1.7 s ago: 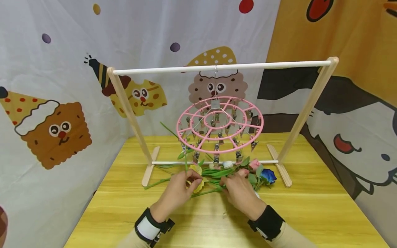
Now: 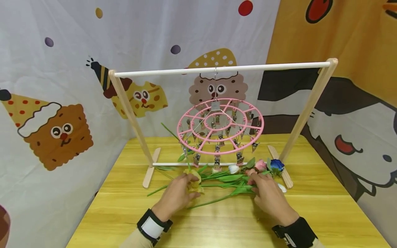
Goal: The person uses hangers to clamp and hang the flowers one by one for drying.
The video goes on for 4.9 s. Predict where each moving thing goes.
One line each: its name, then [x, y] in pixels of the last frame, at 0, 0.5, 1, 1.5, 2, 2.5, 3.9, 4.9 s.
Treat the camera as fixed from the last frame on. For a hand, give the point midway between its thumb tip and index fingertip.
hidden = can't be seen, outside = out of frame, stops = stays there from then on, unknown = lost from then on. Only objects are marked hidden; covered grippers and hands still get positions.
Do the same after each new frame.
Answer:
cream tulip with green stem: [220, 185] [223, 183] [222, 181] [221, 179] [216, 177] [216, 176] [218, 169] [217, 174]
left hand: [202, 190] [206, 183] [195, 177] [192, 172] [184, 170] [188, 173] [193, 165] [199, 158]
right hand: [254, 189] [244, 187] [246, 189] [251, 188] [257, 183] [239, 181] [229, 169] [225, 182]

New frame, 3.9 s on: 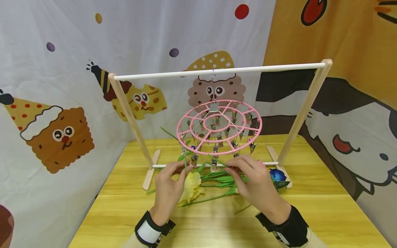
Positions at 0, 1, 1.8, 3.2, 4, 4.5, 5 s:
cream tulip with green stem: [217, 169] [209, 173] [212, 179] [207, 174] [208, 172] [208, 168] [210, 168]
left hand: [192, 166] [197, 159] stops
right hand: [227, 169] [223, 181] [223, 186] [222, 184] [220, 177] [219, 174] [218, 174]

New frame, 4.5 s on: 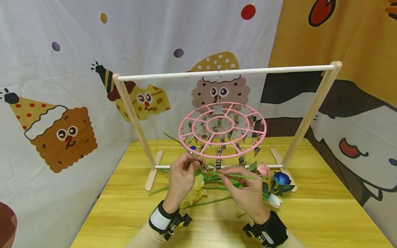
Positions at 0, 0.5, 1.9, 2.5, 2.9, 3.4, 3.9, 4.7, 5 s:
cream tulip with green stem: [215, 173] [219, 173] [213, 171] [201, 161] [192, 145] stops
left hand: [202, 162] [203, 163] [202, 160] [197, 156] [194, 153] [189, 150] [185, 152] [204, 189] [206, 193]
right hand: [223, 177] [222, 176] [224, 181] [233, 186] [240, 188] [246, 191] [249, 196] [225, 201] [228, 203]

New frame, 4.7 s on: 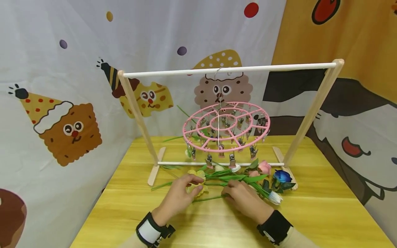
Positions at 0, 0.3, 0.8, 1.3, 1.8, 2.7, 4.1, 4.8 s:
pink tulip with green stem: [228, 195] [227, 198] [226, 187] [224, 179] [226, 174] [225, 172] [234, 171] [228, 169]
white tulip with green stem: [275, 198] [275, 198] [280, 194] [279, 191] hidden hidden [258, 209] [258, 209]
left hand: [205, 185] [207, 189] [203, 178] [211, 175] [203, 166] [210, 169] [218, 161] [225, 161]
right hand: [226, 198] [229, 200] [233, 190] [234, 182] [242, 178] [234, 176] [238, 164] [241, 162]

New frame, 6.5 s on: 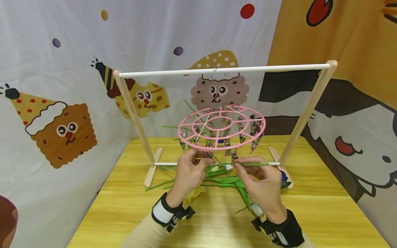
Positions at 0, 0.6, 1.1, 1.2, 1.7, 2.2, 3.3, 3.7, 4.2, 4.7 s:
pink tulip with green stem: [217, 165] [220, 164] [220, 164] [220, 164] [221, 165] [221, 164] [208, 167] stops
left hand: [214, 156] [213, 154] [213, 154] [213, 154] [215, 155] [211, 155] [200, 153] [194, 152] [189, 157] [191, 170]
right hand: [240, 165] [243, 167] [240, 167] [240, 168] [238, 169] [235, 171] [240, 180] [241, 181] [243, 188] [242, 209]

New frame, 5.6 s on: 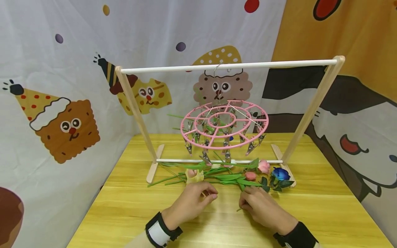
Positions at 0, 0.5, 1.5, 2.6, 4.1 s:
blue rose: [281, 175] [281, 175] [285, 181] hidden [289, 193]
white tulip with green stem: [258, 207] [258, 207] [257, 199] [267, 179] hidden
left hand: [220, 197] [231, 204] [247, 202] unknown
right hand: [244, 208] [259, 197] [260, 194] [265, 179] [242, 189]

